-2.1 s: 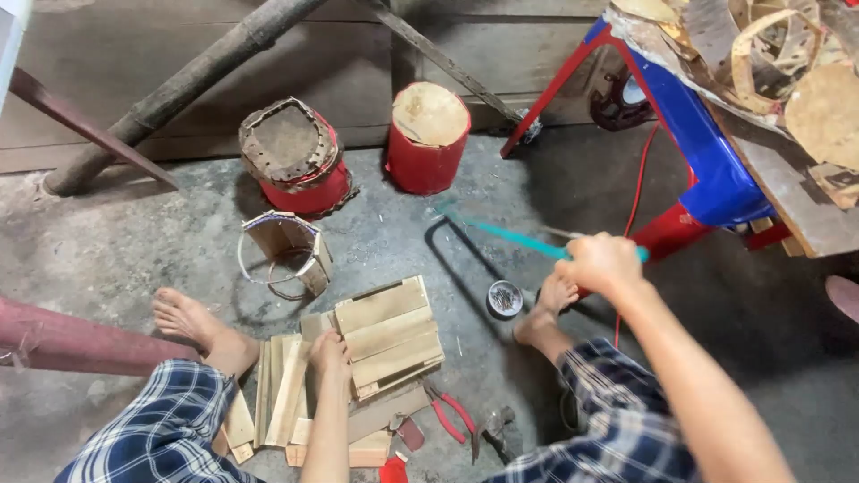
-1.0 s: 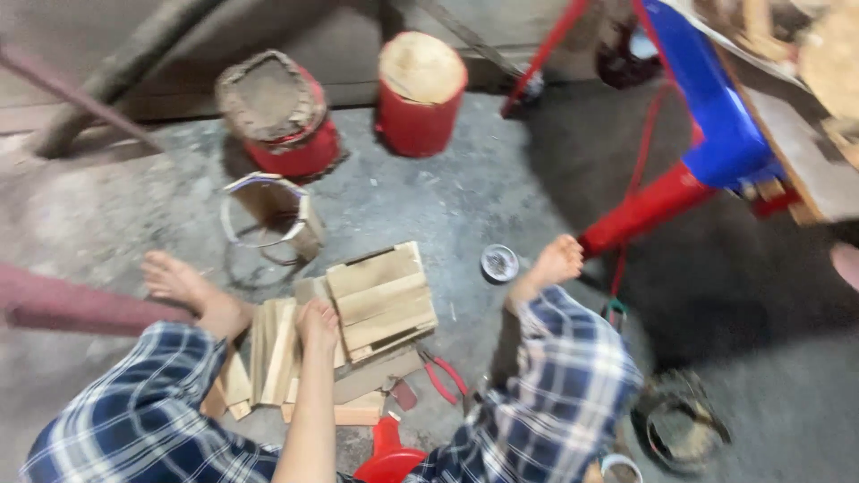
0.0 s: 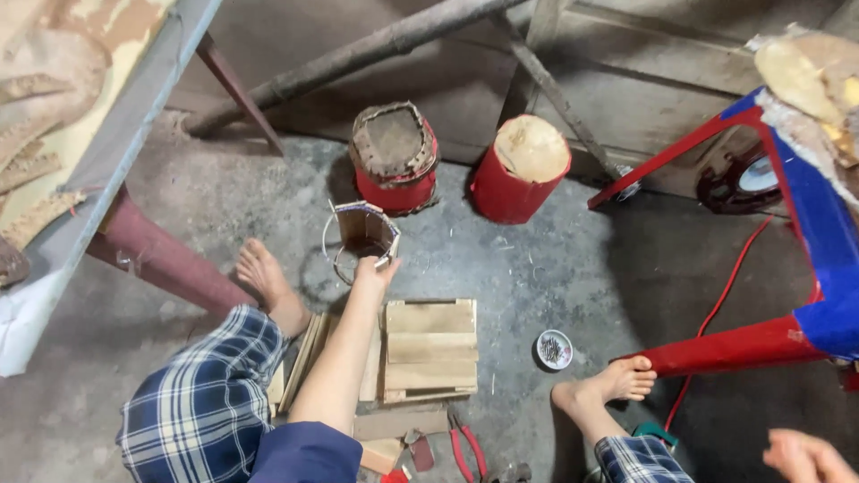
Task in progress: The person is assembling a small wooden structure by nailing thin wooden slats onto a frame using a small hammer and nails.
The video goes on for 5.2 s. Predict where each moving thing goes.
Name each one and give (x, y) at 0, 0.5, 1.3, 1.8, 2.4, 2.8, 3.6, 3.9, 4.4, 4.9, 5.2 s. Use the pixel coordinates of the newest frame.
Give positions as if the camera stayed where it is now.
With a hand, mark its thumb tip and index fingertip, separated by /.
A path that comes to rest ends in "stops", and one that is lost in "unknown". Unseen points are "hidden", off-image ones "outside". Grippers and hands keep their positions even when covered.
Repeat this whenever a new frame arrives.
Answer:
hooped wooden frame with slats: (362, 240) (386, 231) (456, 282) (452, 284) (460, 289) (462, 284) (461, 279) (454, 277) stops
thin pale wooden slat: (325, 345) (325, 345) (325, 345) (325, 345) (339, 323) (352, 313) (426, 305) stops
left hand: (374, 254)/(375, 260) (402, 277)/(376, 266) (432, 330)/(419, 299) (435, 333)/(419, 304) (344, 332)/(329, 315) (347, 329)/(347, 323) (422, 306)/(420, 293) (420, 314)/(414, 295) (426, 335)/(424, 324) stops

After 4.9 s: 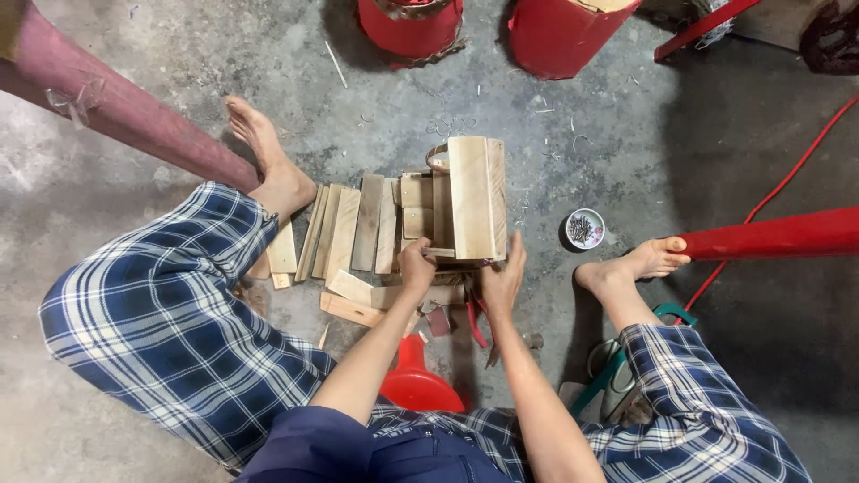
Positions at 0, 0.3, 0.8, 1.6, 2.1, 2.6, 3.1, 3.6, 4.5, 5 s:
thin pale wooden slat: (442, 209) (442, 209) (442, 209) (442, 209) (442, 209) (440, 212) (409, 185) (295, 130) stops
thin tan wooden slat: (342, 232) (342, 232) (342, 232) (342, 232) (342, 232) (342, 232) (342, 232) (338, 235) (423, 213) (441, 212)
thick pinkish wooden block: (356, 311) (356, 311) (351, 317) (422, 322) stops
left hand: (430, 255)/(430, 245) (432, 255)/(432, 245) (424, 241)/(427, 243) (427, 253)/(430, 251) (429, 253)/(432, 246) (424, 234)/(422, 220) (413, 198)/(410, 198) (326, 202)/(325, 204) (418, 206)/(418, 197) (433, 210)/(428, 192)
right hand: (482, 259)/(511, 235) (416, 320)/(424, 317) (394, 332)/(401, 336) (462, 299)/(483, 288) (479, 254)/(500, 228) (490, 249)/(495, 230) (479, 261)/(497, 238) (479, 257)/(496, 244) (486, 253)/(505, 235) (488, 250)/(501, 235)

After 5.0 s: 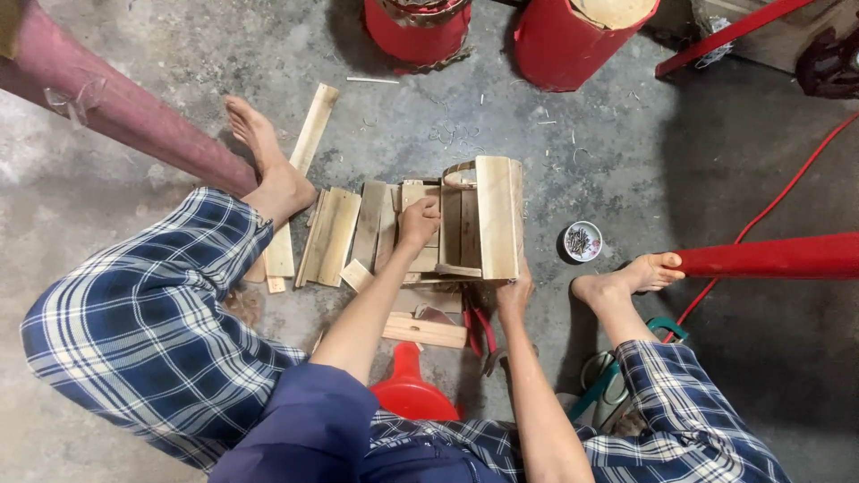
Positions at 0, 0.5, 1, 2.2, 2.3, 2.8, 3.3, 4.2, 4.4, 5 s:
thin tan wooden slat: (450, 225) (417, 197) (327, 129) stops
thin pale wooden slat: (279, 252) (279, 252) (279, 252) (292, 248) (296, 249) (430, 223) (449, 223) (444, 219) hidden hidden
left hand: (440, 221)/(435, 202) (404, 197)/(414, 196) (365, 200)/(369, 201) (300, 264)/(291, 269) (304, 268)/(299, 274) (422, 259)/(418, 249) (437, 255)/(433, 239) (426, 243)/(413, 240) (419, 244)/(408, 241) (415, 247)/(401, 246)
right hand: (495, 266)/(509, 251) (487, 281)/(512, 261) (487, 279)/(512, 261) (499, 268)/(508, 259) (501, 267)/(509, 260) (499, 269)/(510, 254) (499, 268)/(510, 250) (493, 263)/(516, 246) (471, 303)/(479, 306) (433, 340)/(434, 321)

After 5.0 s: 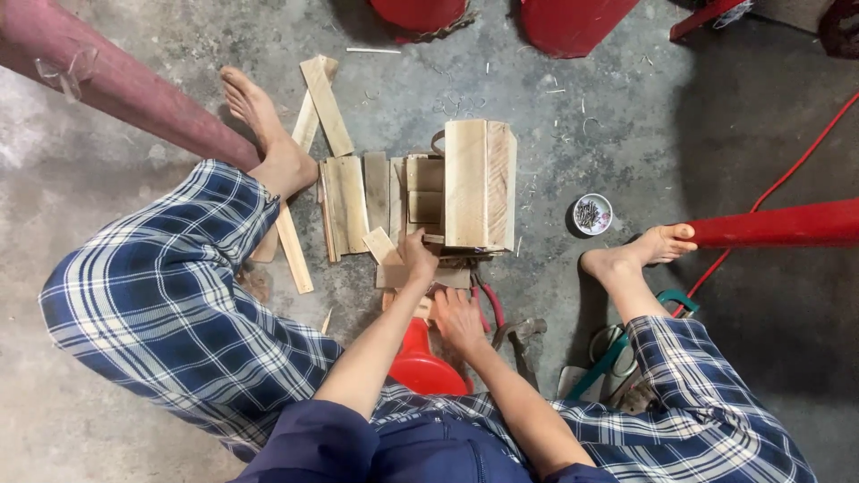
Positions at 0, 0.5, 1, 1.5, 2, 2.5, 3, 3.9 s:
hooped wooden frame with slats: (475, 186) (472, 182) (474, 182) (475, 180) (476, 180) (493, 179) (491, 180) (484, 184)
thick pinkish wooden block: (427, 307) (538, 278) (501, 254) (497, 245) hidden hidden hidden hidden
left hand: (420, 223)/(406, 222) (423, 221)/(413, 219) (425, 224)/(419, 223) (429, 228)/(427, 229) (424, 215)/(414, 215) (454, 241)/(448, 231) (437, 236)/(441, 223) (431, 152)/(440, 146)
right hand: (439, 316)/(440, 296) (550, 292)/(551, 288) (515, 232)/(517, 222) (511, 216)/(510, 208) (487, 242)/(504, 224) (503, 242)/(514, 233) (501, 242)/(508, 232) (501, 245)/(506, 235)

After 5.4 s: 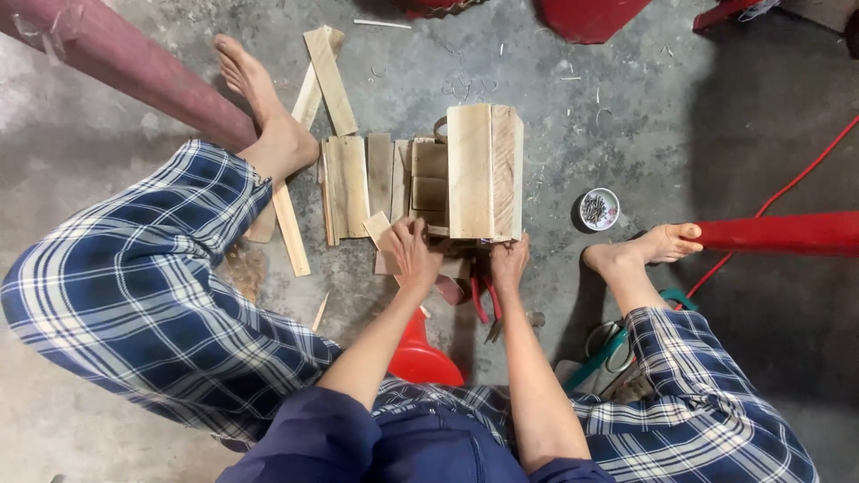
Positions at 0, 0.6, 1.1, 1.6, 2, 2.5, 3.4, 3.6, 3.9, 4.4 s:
left hand: (441, 247)/(425, 225) (447, 243)/(426, 225) (474, 243)/(430, 218) (470, 245)/(430, 224) (472, 247)/(429, 225) (475, 246)/(431, 226) (445, 239)/(429, 228) stops
right hand: (501, 236)/(508, 239) (501, 238)/(507, 240) (504, 238)/(508, 240) (500, 236)/(508, 237) (498, 236)/(506, 239) (497, 237)/(505, 240) (497, 236)/(505, 239) (497, 239)/(505, 240) (524, 254)/(530, 233) (586, 226)/(578, 234)

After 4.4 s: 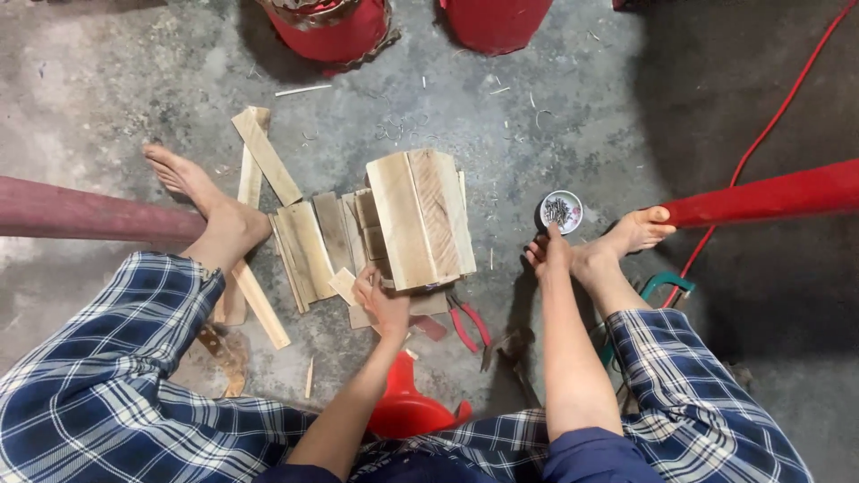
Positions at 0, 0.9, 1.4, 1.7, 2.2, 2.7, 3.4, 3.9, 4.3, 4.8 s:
hooped wooden frame with slats: (417, 220) (382, 196) stops
small white bowl of nails: (560, 212) (503, 182) (431, 247) (435, 263) (431, 270) (431, 272) (428, 269) (428, 268) (426, 267) (420, 266)
left hand: (408, 278)/(388, 271) (380, 213)/(381, 193) (433, 265)/(429, 194) (430, 261)/(444, 220) (411, 247)/(447, 231) (408, 247)/(447, 232) (401, 243)/(444, 227) (403, 244)/(446, 228) (401, 243)/(446, 228) (396, 243)/(443, 225)
right hand: (553, 224)/(548, 232) (524, 197)/(518, 211) (456, 230)/(477, 185) (438, 238)/(444, 178) (432, 281)/(422, 194) (450, 255)/(430, 231) (462, 244)/(424, 255) (481, 262)/(439, 280) (472, 257)/(432, 275) (471, 260)/(418, 269)

